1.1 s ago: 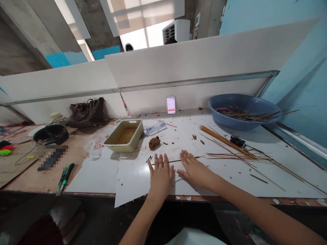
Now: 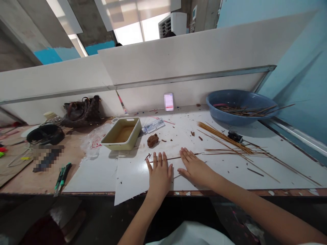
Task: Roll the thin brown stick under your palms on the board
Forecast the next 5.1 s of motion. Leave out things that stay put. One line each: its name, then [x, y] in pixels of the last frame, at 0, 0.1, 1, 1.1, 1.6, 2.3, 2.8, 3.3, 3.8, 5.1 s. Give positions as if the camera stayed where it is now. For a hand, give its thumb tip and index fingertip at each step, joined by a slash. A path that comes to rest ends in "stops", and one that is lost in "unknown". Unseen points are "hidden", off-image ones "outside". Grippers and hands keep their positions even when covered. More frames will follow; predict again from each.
thin brown paste-coated stick: [174, 159] [174, 159] [175, 162] [174, 163] [174, 162] [173, 166] [173, 165] [173, 161] [172, 160] [173, 164]
left hand: [169, 165]/[165, 154] [169, 171]/[166, 158] [162, 180]/[161, 166] [165, 180]/[164, 169] [166, 175]/[161, 163] [168, 179]/[162, 167] [165, 178]/[161, 166] [165, 173]/[160, 161] [165, 168]/[160, 158] [164, 179]/[161, 165]
right hand: [177, 171]/[179, 152] [179, 176]/[180, 155] [182, 182]/[182, 160] [180, 182]/[180, 159] [176, 180]/[177, 159] [178, 184]/[178, 161] [176, 181]/[179, 160] [175, 175]/[179, 157] [175, 170]/[179, 153] [179, 181]/[181, 160]

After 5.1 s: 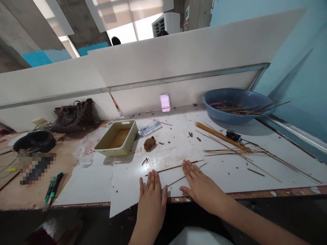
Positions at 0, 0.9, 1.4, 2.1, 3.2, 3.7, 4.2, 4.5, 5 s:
left hand: [163, 185]/[159, 169] [163, 178]/[156, 165] [162, 175]/[157, 163] [162, 175]/[157, 163] [176, 176]/[173, 163] [172, 176]/[170, 163] [169, 177]/[167, 164] [168, 171]/[165, 160] [165, 172]/[163, 160]
right hand: [179, 186]/[180, 163] [179, 179]/[179, 157] [179, 177]/[178, 156] [181, 178]/[180, 157] [173, 183]/[172, 163] [176, 181]/[173, 162] [177, 182]/[174, 161] [174, 175]/[173, 157] [174, 175]/[175, 156]

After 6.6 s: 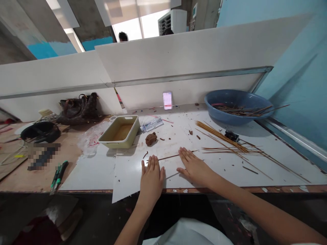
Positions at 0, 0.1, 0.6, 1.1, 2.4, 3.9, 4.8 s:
left hand: [160, 168]/[157, 157] [160, 173]/[158, 160] [159, 173]/[156, 161] [157, 171]/[155, 159] [154, 171]/[152, 160] [173, 167]/[170, 156] [172, 170]/[170, 159]
right hand: [176, 169]/[178, 151] [178, 174]/[179, 154] [180, 174]/[180, 154] [179, 172]/[181, 151] [183, 171]/[183, 153] [179, 164]/[180, 146] [176, 174]/[177, 156]

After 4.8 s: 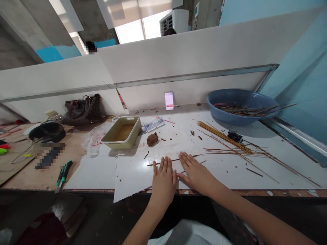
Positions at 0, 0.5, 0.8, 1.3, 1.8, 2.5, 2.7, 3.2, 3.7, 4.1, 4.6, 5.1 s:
small bit of brown paste: [171, 139] [171, 139] [171, 139] [171, 139] [171, 139] [171, 139] [170, 140] [183, 155] [185, 156] hidden hidden hidden
right hand: [177, 174]/[178, 157] [177, 171]/[177, 153] [180, 180]/[180, 160] [181, 180]/[181, 159] [181, 179]/[181, 158] [174, 140]/[173, 139] [170, 139]/[171, 140] [183, 153]/[183, 155] [186, 157]/[185, 158] [188, 157]/[184, 157] [186, 167]/[182, 153] [185, 173]/[184, 155]

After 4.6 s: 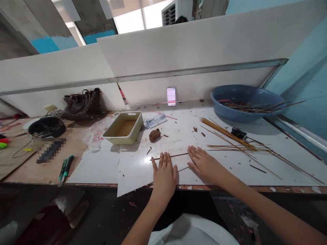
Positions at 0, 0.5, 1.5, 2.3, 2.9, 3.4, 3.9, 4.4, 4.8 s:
left hand: [173, 165]/[171, 153] [175, 167]/[170, 156] [175, 165]/[170, 154] [175, 172]/[170, 160] [174, 170]/[170, 157] [174, 162]/[168, 152] [173, 163]/[168, 152] [172, 169]/[169, 157] [172, 172]/[168, 159]
right hand: [188, 163]/[185, 149] [188, 168]/[186, 151] [187, 166]/[185, 150] [185, 170]/[190, 150] [185, 169]/[188, 149] [183, 163]/[186, 144] [184, 165]/[187, 146] [187, 172]/[189, 152] [187, 175]/[190, 155]

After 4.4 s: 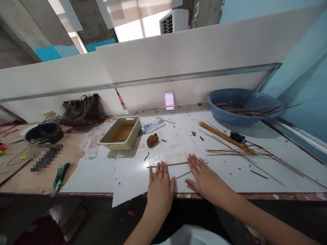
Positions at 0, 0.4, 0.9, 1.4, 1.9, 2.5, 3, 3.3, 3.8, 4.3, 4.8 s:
left hand: [171, 175]/[167, 162] [171, 179]/[167, 165] [169, 175]/[166, 162] [170, 172]/[165, 160] [170, 167]/[164, 158] [171, 177]/[166, 165] [170, 181]/[166, 167] [169, 167]/[164, 157] [170, 177]/[165, 164] [170, 178]/[165, 165] [172, 172]/[174, 158]
right hand: [186, 179]/[188, 157] [186, 182]/[189, 160] [185, 176]/[186, 156] [184, 171]/[184, 154] [181, 167]/[182, 151] [183, 180]/[185, 158] [184, 184]/[186, 161] [180, 170]/[182, 150] [184, 180]/[184, 159] [182, 181]/[184, 159] [168, 173]/[170, 157]

